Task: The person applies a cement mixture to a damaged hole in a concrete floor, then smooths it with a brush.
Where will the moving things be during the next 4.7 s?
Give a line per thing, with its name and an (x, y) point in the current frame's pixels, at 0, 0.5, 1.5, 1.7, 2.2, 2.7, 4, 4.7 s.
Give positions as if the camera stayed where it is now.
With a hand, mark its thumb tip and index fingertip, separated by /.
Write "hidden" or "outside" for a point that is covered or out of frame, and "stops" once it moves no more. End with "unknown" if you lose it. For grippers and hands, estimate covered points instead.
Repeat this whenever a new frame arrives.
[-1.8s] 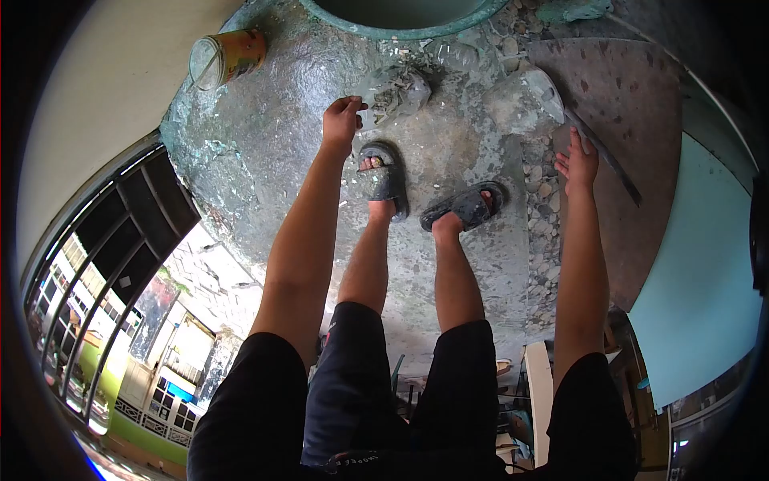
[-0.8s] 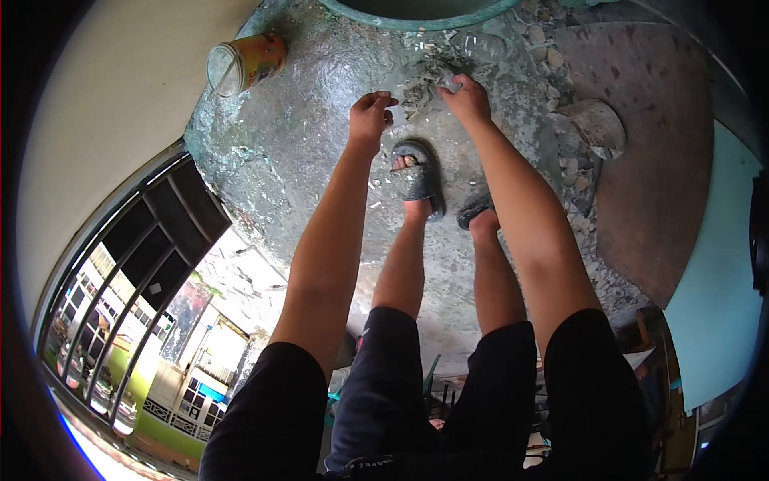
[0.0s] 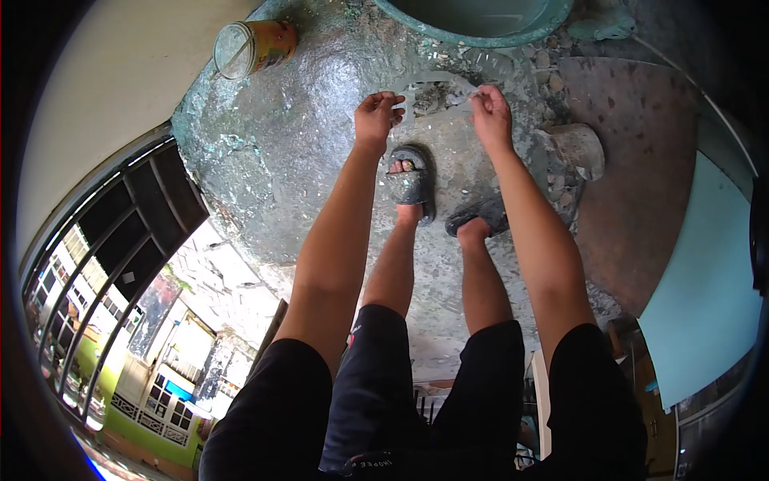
clear plastic bag of debris: (435, 96) (435, 106) (567, 190) (574, 201) (571, 190) stops
left hand: (392, 95)/(394, 97) (381, 108)/(378, 101) (453, 209)/(445, 202) (395, 237)/(383, 227) (350, 252)/(348, 231) unknown
right hand: (473, 96)/(476, 93) (486, 119)/(490, 117) (591, 227)/(585, 227) (590, 261)/(582, 258) (553, 357)/(551, 347) (528, 367)/(526, 359) (570, 358)/(559, 353) (576, 360)/(564, 353)

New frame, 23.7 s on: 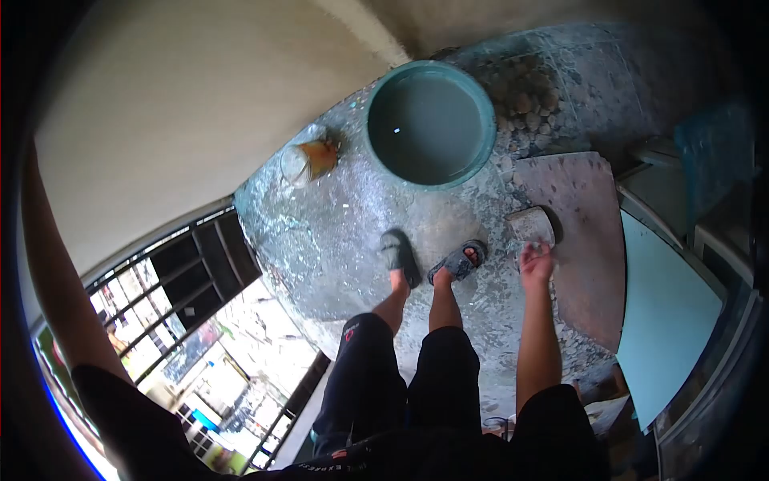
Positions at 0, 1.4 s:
right hand: (545, 244)/(538, 239) (487, 389)/(483, 384)

